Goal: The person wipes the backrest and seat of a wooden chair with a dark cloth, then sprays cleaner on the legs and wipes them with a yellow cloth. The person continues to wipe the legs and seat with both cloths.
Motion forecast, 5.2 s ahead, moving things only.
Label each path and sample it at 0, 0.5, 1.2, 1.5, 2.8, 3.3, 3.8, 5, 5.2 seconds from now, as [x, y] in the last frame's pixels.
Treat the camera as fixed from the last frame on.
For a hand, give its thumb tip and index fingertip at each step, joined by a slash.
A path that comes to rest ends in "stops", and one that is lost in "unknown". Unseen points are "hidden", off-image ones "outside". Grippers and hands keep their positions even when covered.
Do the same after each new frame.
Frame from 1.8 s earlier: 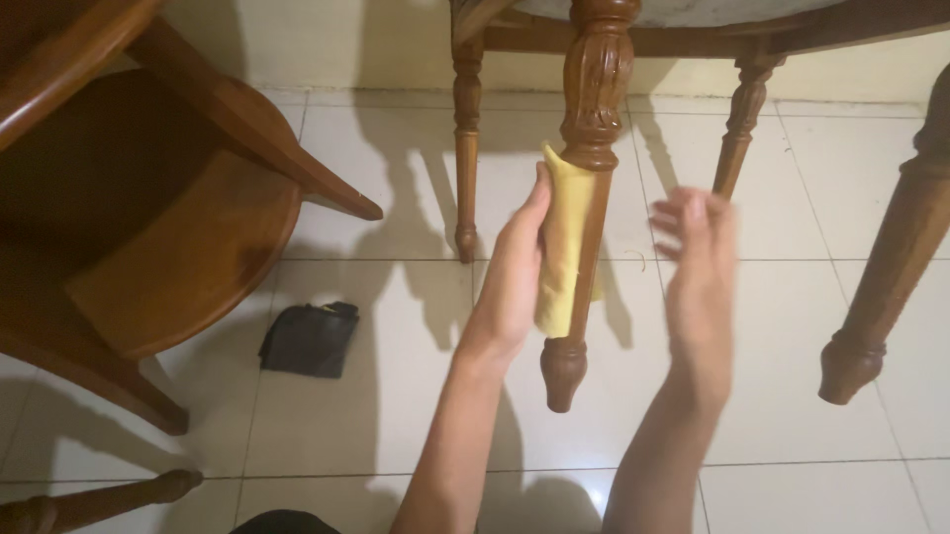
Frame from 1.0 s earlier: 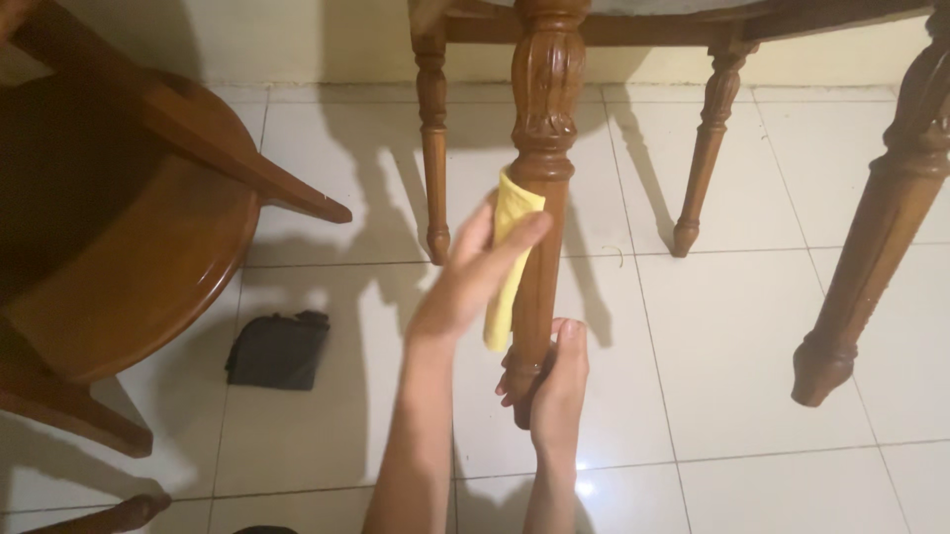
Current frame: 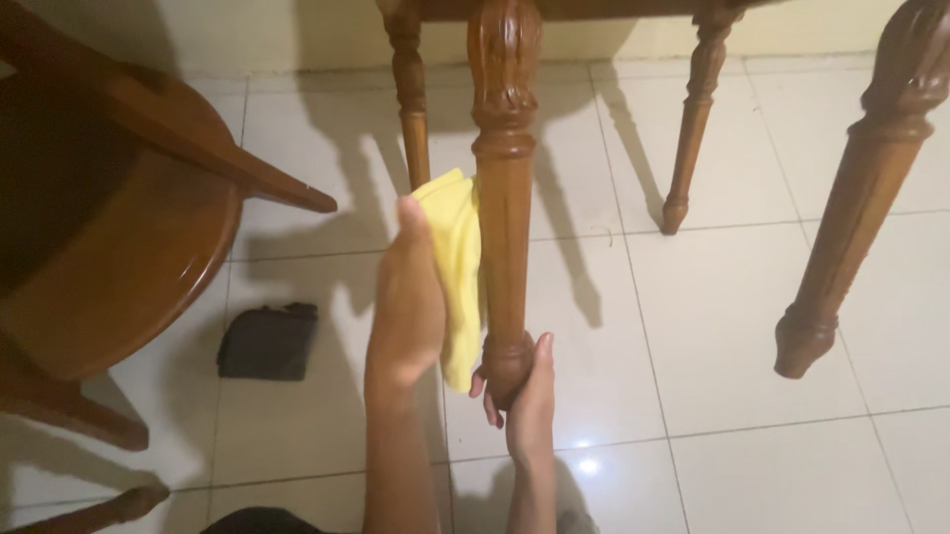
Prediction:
yellow cloth: [457, 267] [488, 274] [484, 349] [507, 424] [485, 388] [599, 397] [852, 227] outside outside
left hand: [405, 219]/[466, 222] [453, 190]/[481, 189] [458, 302]/[495, 302] [467, 326]/[531, 337] [455, 314]/[498, 315] [571, 337]/[565, 320] [819, 177]/[778, 151] outside [565, 5]/outside
right hand: [554, 336]/[488, 342] [576, 346]/[495, 345] [656, 367]/[592, 358] [652, 362]/[587, 354] [630, 347]/[572, 337] [603, 372]/[586, 376] [839, 226]/[829, 212] outside outside

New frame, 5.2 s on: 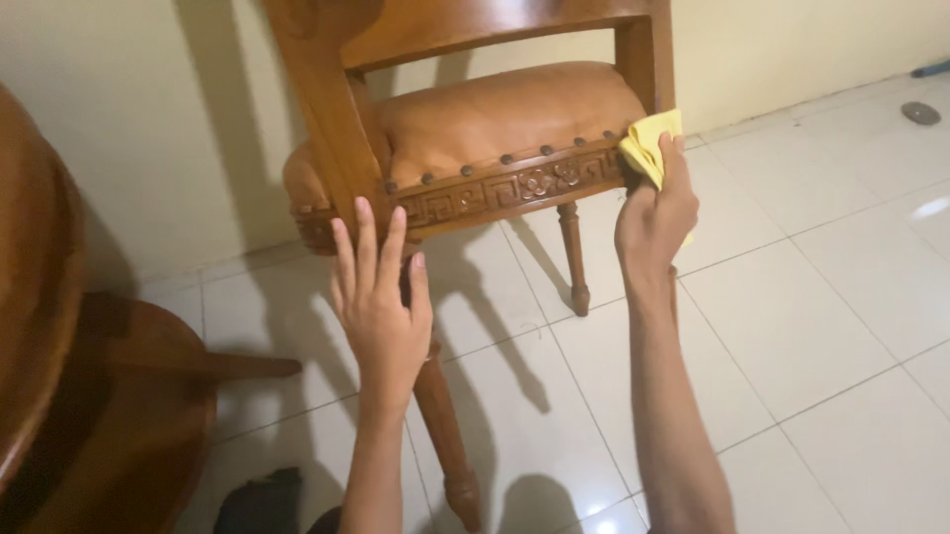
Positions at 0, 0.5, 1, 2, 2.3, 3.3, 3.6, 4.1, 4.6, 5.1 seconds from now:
yellow cloth: [653, 148] [528, 224] [670, 150] [604, 171] [444, 227] [676, 279] [662, 202] [727, 251] [668, 360] [651, 273]
left hand: [421, 258]/[399, 210] [418, 265]/[408, 216] [421, 276]/[398, 221] [420, 277]/[384, 220] [421, 279]/[313, 217] [605, 361]/[602, 314] [538, 286]/[532, 228] [631, 378]/[618, 313] [652, 443]/[621, 367] [645, 439]/[639, 390]
right hand: [661, 186]/[665, 134] [482, 254]/[480, 233] [668, 183]/[668, 142] [611, 214]/[607, 156] [409, 260]/[391, 225] [693, 287]/[685, 257] [682, 224]/[673, 181] [747, 255]/[734, 228] [667, 379]/[668, 344] [668, 312]/[652, 257]

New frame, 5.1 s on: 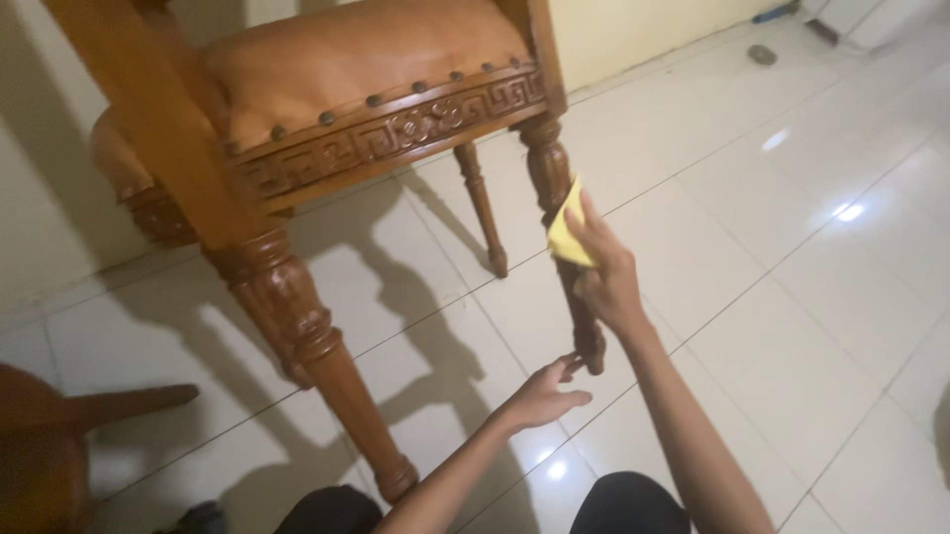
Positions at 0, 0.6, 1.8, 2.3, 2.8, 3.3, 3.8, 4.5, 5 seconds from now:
yellow cloth: [568, 230] [608, 369] [605, 321] [554, 174] [600, 334] [577, 206] [637, 385] [580, 255] [581, 259]
left hand: [587, 398]/[577, 351] [597, 402]/[598, 337] [595, 400]/[594, 351] [598, 397]/[590, 346] [599, 395]/[597, 353] [599, 397]/[592, 345] [597, 400]/[593, 338] [595, 399]/[592, 353] [596, 397]/[595, 354]
right hand: [590, 267]/[568, 213] [607, 388]/[605, 360] [622, 339]/[599, 315] [586, 202]/[550, 154] [611, 359]/[599, 324] [578, 227]/[588, 170] [648, 376]/[633, 346] [563, 222]/[596, 185] [591, 202]/[572, 245]

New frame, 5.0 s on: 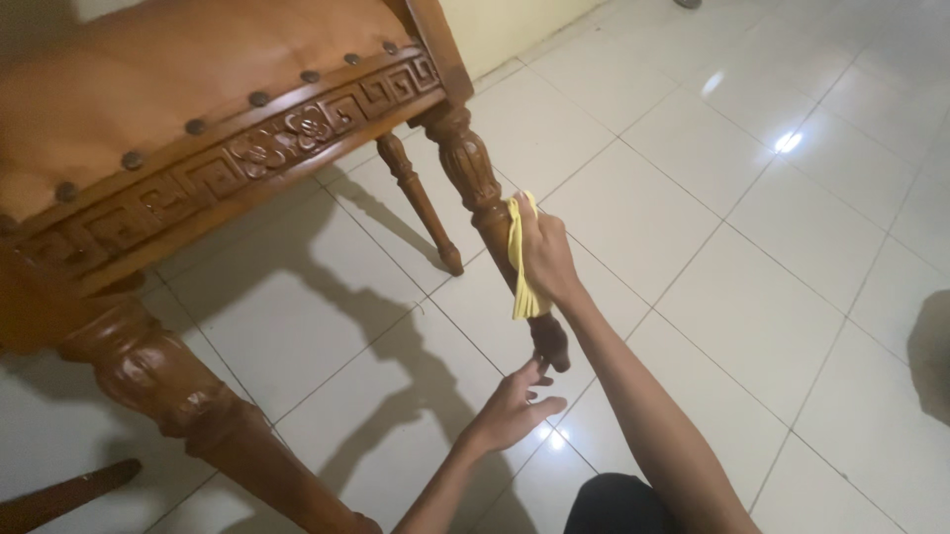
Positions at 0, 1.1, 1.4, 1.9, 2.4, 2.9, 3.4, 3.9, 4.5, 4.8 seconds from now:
yellow cloth: [521, 260] [532, 273] [529, 258] [503, 268] [505, 267] [513, 181] [487, 168] [543, 291] [463, 183] [498, 224]
right hand: [519, 199]/[510, 245] [527, 218]/[516, 260] [520, 251]/[522, 250] [489, 247]/[517, 232] [491, 260]/[517, 236] [524, 130]/[511, 141] [470, 108]/[464, 124] [520, 275]/[535, 254] [429, 172]/[470, 112] [462, 227]/[510, 172]

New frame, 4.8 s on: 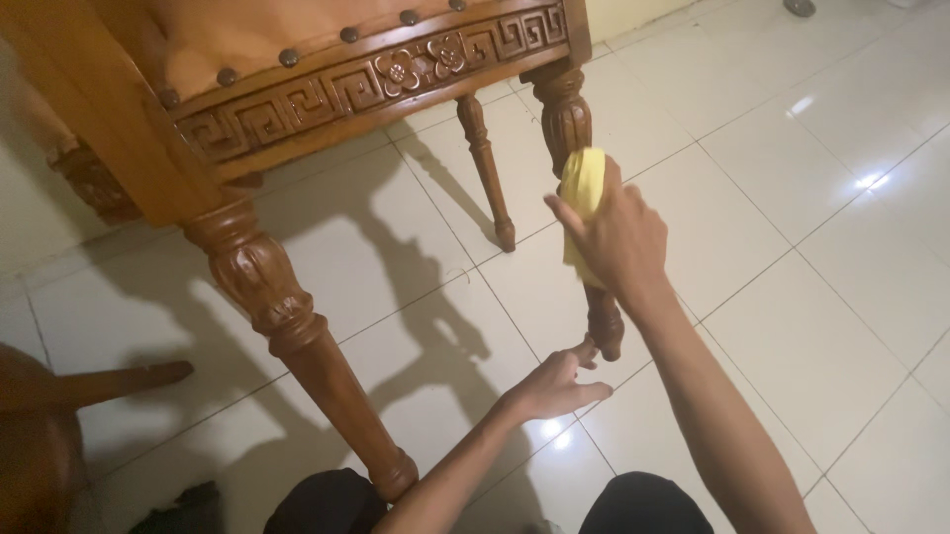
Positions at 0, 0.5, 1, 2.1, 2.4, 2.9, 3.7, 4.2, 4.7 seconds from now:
yellow cloth: [582, 205] [604, 289] [576, 147] [612, 333] [621, 334] [621, 334] [643, 336] [609, 311] [605, 302]
left hand: [607, 393]/[599, 334] [612, 389]/[611, 346] [601, 388]/[603, 332] [551, 333]/[568, 315] [555, 330]/[568, 313] [558, 327]/[571, 313] [564, 327]/[572, 309] [583, 340]/[582, 300] [574, 334]/[586, 302]
right hand: [546, 200]/[605, 155] [574, 293]/[615, 286] [541, 133]/[602, 132] [597, 317]/[592, 311] [596, 318]/[588, 311] [580, 335]/[591, 315] [623, 344]/[625, 306] [602, 326]/[628, 272] [610, 295]/[608, 281]

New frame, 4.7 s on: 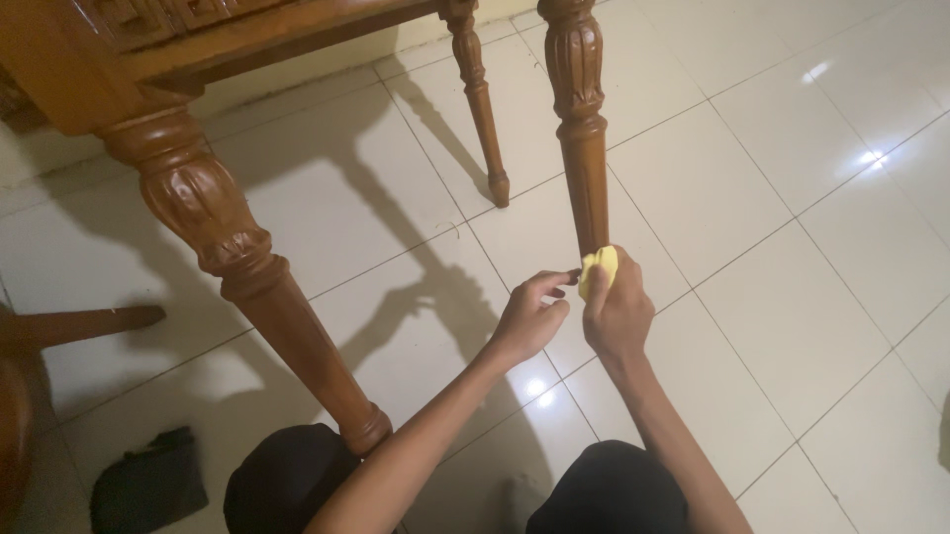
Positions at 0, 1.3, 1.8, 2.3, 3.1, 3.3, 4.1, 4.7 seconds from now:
yellow cloth: [597, 271] [605, 343] [646, 288] [622, 288] [633, 144] [589, 160] [598, 275] [604, 329]
left hand: [562, 304]/[578, 272] [558, 299]/[552, 245] [547, 292]/[550, 254] [554, 293]/[559, 263] [556, 295]/[561, 268] [556, 294]/[562, 266] [558, 292]/[564, 267] [554, 297]/[577, 276]
right hand: [603, 264]/[602, 250] [611, 281]/[591, 301] [663, 268]/[633, 269] [625, 243]/[595, 270] [624, 143]/[645, 108] [580, 160]/[618, 110] [576, 280]/[612, 254] [613, 271]/[572, 279]

